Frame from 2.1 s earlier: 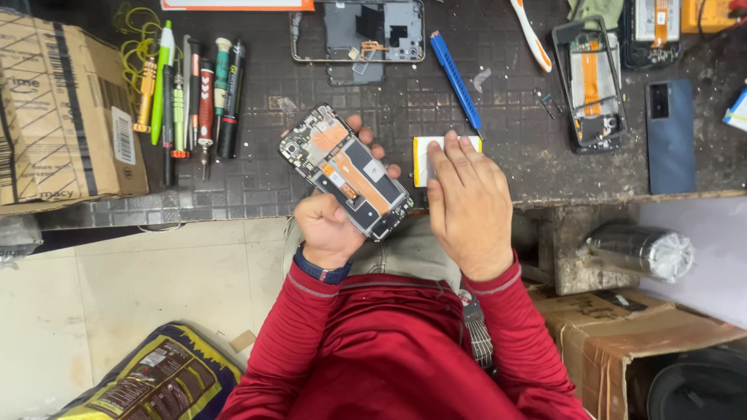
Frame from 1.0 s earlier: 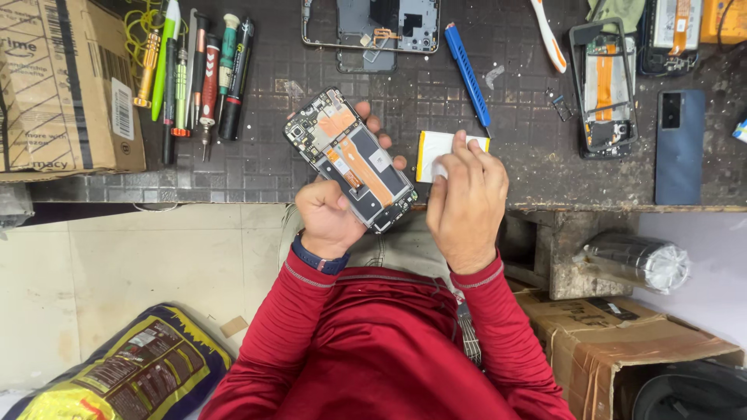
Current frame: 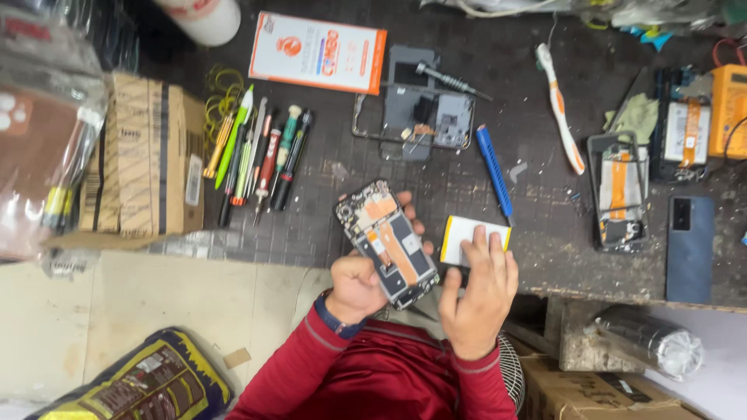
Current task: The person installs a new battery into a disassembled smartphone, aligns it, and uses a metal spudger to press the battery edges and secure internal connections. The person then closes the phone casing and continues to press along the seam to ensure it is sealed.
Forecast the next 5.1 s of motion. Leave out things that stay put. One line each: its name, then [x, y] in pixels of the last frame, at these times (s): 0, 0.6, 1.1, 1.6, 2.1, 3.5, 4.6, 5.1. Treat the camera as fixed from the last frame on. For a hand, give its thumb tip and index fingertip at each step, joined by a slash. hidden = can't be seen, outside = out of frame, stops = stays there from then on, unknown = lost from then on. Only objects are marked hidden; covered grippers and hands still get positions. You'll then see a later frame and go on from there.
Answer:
disassembled smartphone with black screen: [386, 243] [399, 226] [400, 229] [401, 235] [402, 234] [442, 228] [457, 239] [457, 239]
phone battery with yellow edges: [475, 244] [477, 244] [521, 287] [417, 257] [414, 256] [439, 250] [451, 258] [452, 258]
left hand: [369, 279]/[405, 196] [386, 257]/[417, 180] [385, 263]/[418, 179] [382, 270]/[416, 188] [385, 271]/[418, 191] [433, 235]/[443, 218] [452, 249]/[461, 230] [452, 250]/[461, 230]
right hand: [456, 268]/[467, 242] [454, 284]/[471, 247] [522, 295]/[542, 281] [427, 257]/[437, 221] [418, 258]/[437, 223] [445, 260]/[462, 239] [478, 225]/[478, 212] [484, 227]/[479, 215]

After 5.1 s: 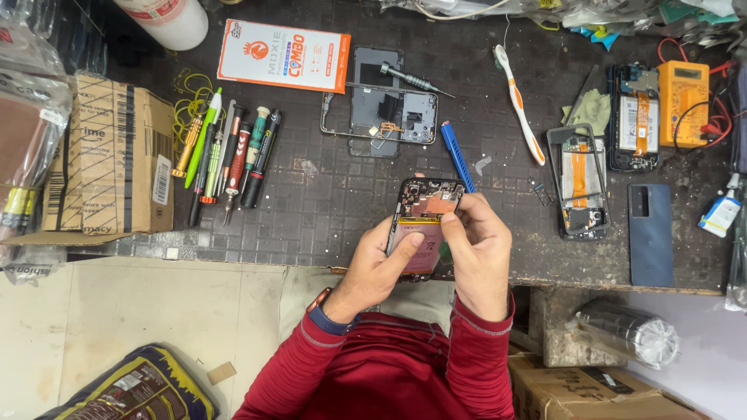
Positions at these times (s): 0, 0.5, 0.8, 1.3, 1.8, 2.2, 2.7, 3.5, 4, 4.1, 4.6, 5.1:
disassembled smartphone with black screen: [421, 226] [421, 224] [423, 224] [410, 214] [404, 215] [388, 210] [399, 243] [397, 253] stops
phone battery with yellow edges: [417, 245] [415, 243] [418, 244] [410, 234] [405, 232] [392, 228] hidden hidden hidden hidden hidden hidden
left hand: [416, 237]/[426, 219] [416, 236]/[426, 218] [417, 236]/[427, 219] [406, 225]/[415, 202] [401, 223]/[409, 202] [382, 211]/[391, 187] [377, 240]/[378, 185] [387, 219]/[404, 216] [387, 222]/[405, 217] [388, 223]/[407, 214] [391, 219]/[407, 212] [394, 218]/[408, 205]
right hand: [445, 214]/[440, 202] [441, 210]/[440, 200] [444, 212]/[441, 200] [432, 223]/[447, 197] [416, 236]/[420, 197] [394, 290]/[395, 237] [411, 289]/[418, 263] [426, 250]/[424, 245] [417, 258]/[418, 253] stops

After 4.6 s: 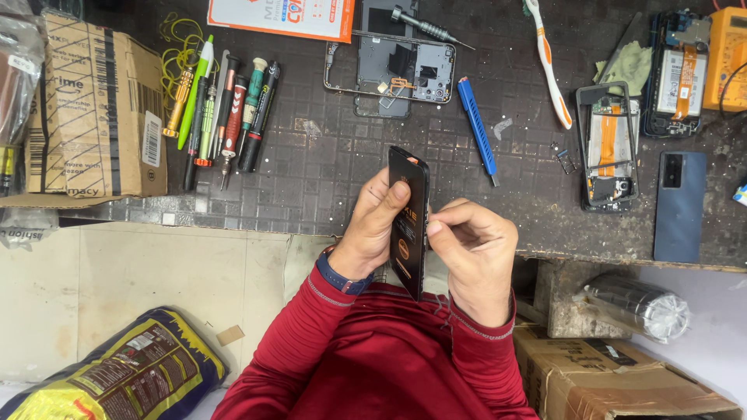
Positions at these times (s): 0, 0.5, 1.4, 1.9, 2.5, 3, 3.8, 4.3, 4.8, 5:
blue utility knife: [477, 129] [477, 129] [490, 120] [497, 44] stops
long metal tweezers used as a spudger: [619, 47] [619, 47] [619, 47] [619, 47] outside [698, 137] [496, 212] stops
right hand: [430, 225]/[433, 221] [430, 223]/[432, 219] [494, 137]/[504, 131] [611, 59]/[640, 63] outside [650, 107]/[659, 103] [450, 216]/[453, 210] [446, 213]/[449, 209] [442, 210]/[448, 209] [440, 210]/[449, 209]

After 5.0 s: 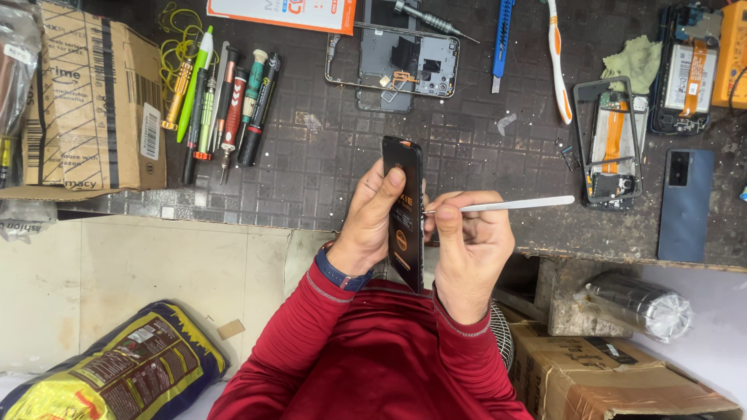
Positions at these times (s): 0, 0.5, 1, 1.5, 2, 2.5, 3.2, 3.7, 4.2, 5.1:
long metal tweezers used as a spudger: [500, 207] [494, 213] [493, 223] [496, 228] [502, 248] [503, 246] [502, 247] [503, 244] stops
left hand: [395, 174]/[414, 172] [392, 172]/[413, 173] [391, 174]/[413, 175] [392, 174]/[412, 174] [398, 173]/[415, 162] stops

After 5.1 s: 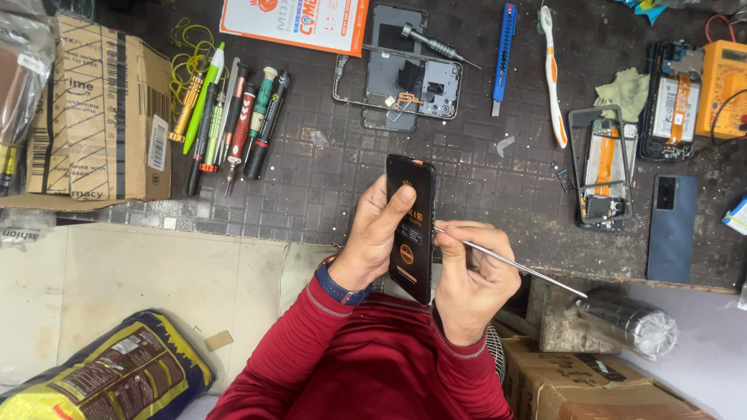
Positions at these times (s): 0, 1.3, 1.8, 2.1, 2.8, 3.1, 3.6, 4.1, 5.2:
disassembled smartphone with black screen: [411, 229] [411, 229] [410, 230] [411, 230] [407, 230] [397, 232] [406, 302] [405, 339] [404, 341]
phone battery with yellow edges: hidden hidden hidden hidden hidden hidden [423, 307] [426, 334] [426, 336]
long metal tweezers used as a spudger: [510, 261] [512, 265] [511, 265] [511, 265] [515, 262] [518, 283] [418, 382] [435, 409] [435, 410]
left hand: [409, 190]/[421, 176] [410, 191]/[423, 175] [412, 189]/[422, 174] [412, 190]/[422, 174] [396, 188]/[413, 186] [370, 191]/[394, 197] [349, 325]/[387, 288] [389, 322]/[383, 304] [388, 333]/[387, 314]
right hand: [443, 230]/[454, 229] [443, 231]/[455, 230] [443, 233]/[455, 232] [445, 232]/[457, 233] [476, 249]/[471, 232] [491, 266]/[483, 257] [406, 302]/[422, 292] [405, 339]/[427, 326] [398, 343]/[425, 326]

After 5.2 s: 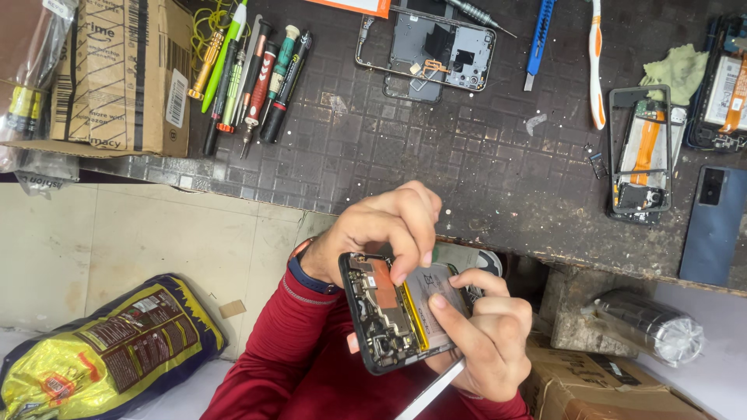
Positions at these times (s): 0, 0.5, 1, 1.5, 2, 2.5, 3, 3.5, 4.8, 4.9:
disassembled smartphone with black screen: [411, 310] [417, 295] [412, 275] [401, 224] [406, 235] [426, 266] [437, 272] stops
phone battery with yellow edges: [434, 307] [443, 298] [431, 286] hidden hidden hidden hidden hidden hidden hidden
long metal tweezers used as a spudger: [438, 384] [432, 379] [431, 364] [514, 320] [610, 269] [555, 278] [570, 297] [572, 302] [572, 322] [574, 328]
left hand: [394, 298]/[394, 281] [408, 313]/[409, 289] [366, 287]/[411, 276] [378, 219]/[394, 215] [384, 210]/[408, 208] [417, 246]/[439, 248] [429, 253]/[445, 254] [433, 245]/[452, 250] [432, 246]/[449, 242] [432, 249]/[450, 242]
right hand: [405, 314]/[434, 297] [418, 302]/[443, 286] [428, 278]/[440, 268] [519, 299]/[505, 278] [548, 272]/[544, 265] [507, 287]/[532, 266] [515, 297]/[541, 279] [511, 293]/[545, 284] [501, 292]/[551, 289] [500, 294]/[549, 292]

